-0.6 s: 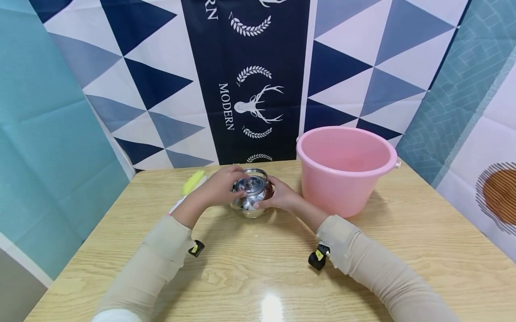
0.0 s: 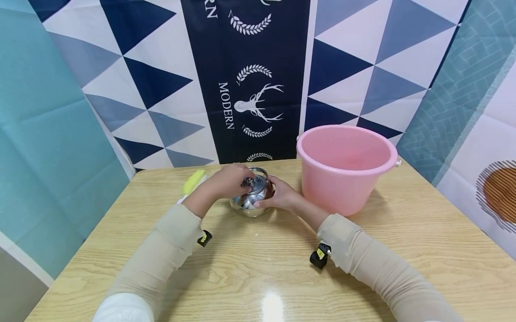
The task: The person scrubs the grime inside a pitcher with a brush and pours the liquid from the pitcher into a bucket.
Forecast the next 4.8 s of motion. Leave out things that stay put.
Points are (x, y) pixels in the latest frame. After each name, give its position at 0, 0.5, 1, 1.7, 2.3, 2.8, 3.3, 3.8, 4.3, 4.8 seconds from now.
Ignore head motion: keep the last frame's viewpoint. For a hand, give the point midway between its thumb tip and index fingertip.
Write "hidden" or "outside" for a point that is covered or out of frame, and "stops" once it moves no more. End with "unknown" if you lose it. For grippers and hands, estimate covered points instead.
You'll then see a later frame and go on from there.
round steel teapot lid: (251, 184) (251, 184) (250, 181) (248, 181) (242, 189) (232, 207) (224, 227) (221, 237) (221, 240) (225, 241)
left hand: (261, 185) (260, 185) (257, 183) (255, 181) (249, 191) (239, 208) (228, 226) (225, 234) (226, 235) (230, 237)

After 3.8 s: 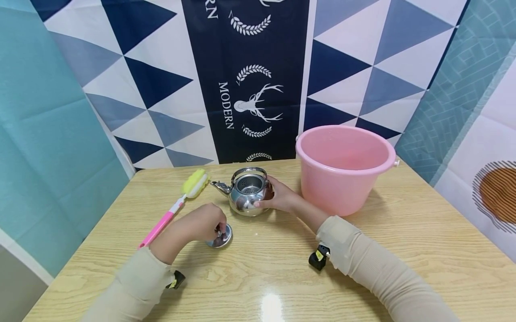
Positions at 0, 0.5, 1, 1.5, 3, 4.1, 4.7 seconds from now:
left hand: (224, 232) (225, 234) (230, 235) (241, 232) (256, 195) (252, 191) (252, 183)

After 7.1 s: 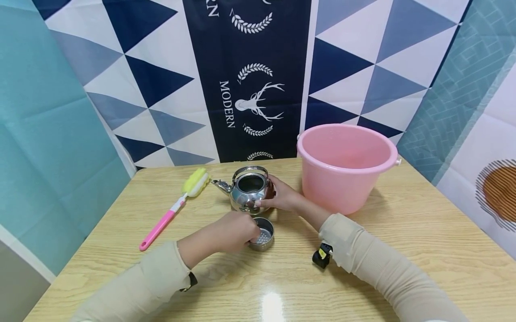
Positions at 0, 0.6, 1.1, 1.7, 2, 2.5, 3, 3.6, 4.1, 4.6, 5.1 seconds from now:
pink-handled yellow sponge brush: (176, 207) (176, 207) (176, 207) (176, 207) (176, 207) (176, 207) (174, 206) (173, 206) (171, 201) (172, 194) (164, 189)
left hand: (253, 241) (254, 242) (256, 243) (236, 231) (223, 227) (202, 219) (186, 223) (172, 223) (172, 210) (178, 199) (167, 195)

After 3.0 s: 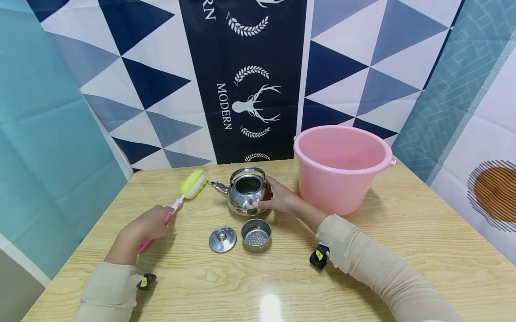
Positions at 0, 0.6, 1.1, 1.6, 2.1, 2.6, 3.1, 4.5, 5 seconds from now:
pink-handled yellow sponge brush: (173, 208) (172, 208) (170, 203) (170, 197) (163, 192) (155, 177) (159, 165) (218, 145) (226, 158)
left hand: (183, 225) (170, 224) (169, 212) (175, 201) (164, 197) (157, 183) (153, 168) (222, 138) (229, 152)

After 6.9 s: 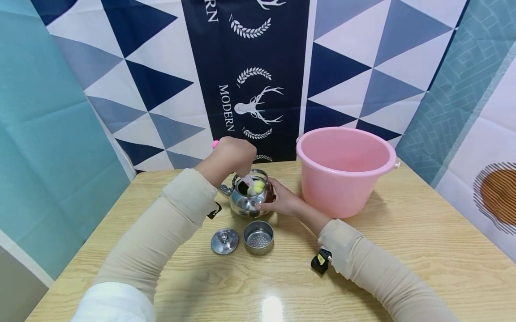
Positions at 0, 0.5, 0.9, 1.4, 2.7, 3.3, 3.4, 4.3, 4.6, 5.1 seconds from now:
pink-handled yellow sponge brush: (245, 176) (233, 178) (231, 176) (236, 170) (230, 174) (237, 173) (239, 174) (233, 180) (237, 178) (236, 178)
left hand: (249, 171) (236, 173) (232, 166) (240, 163) (235, 172) (240, 172) (243, 174) (236, 169) (241, 167) (239, 174)

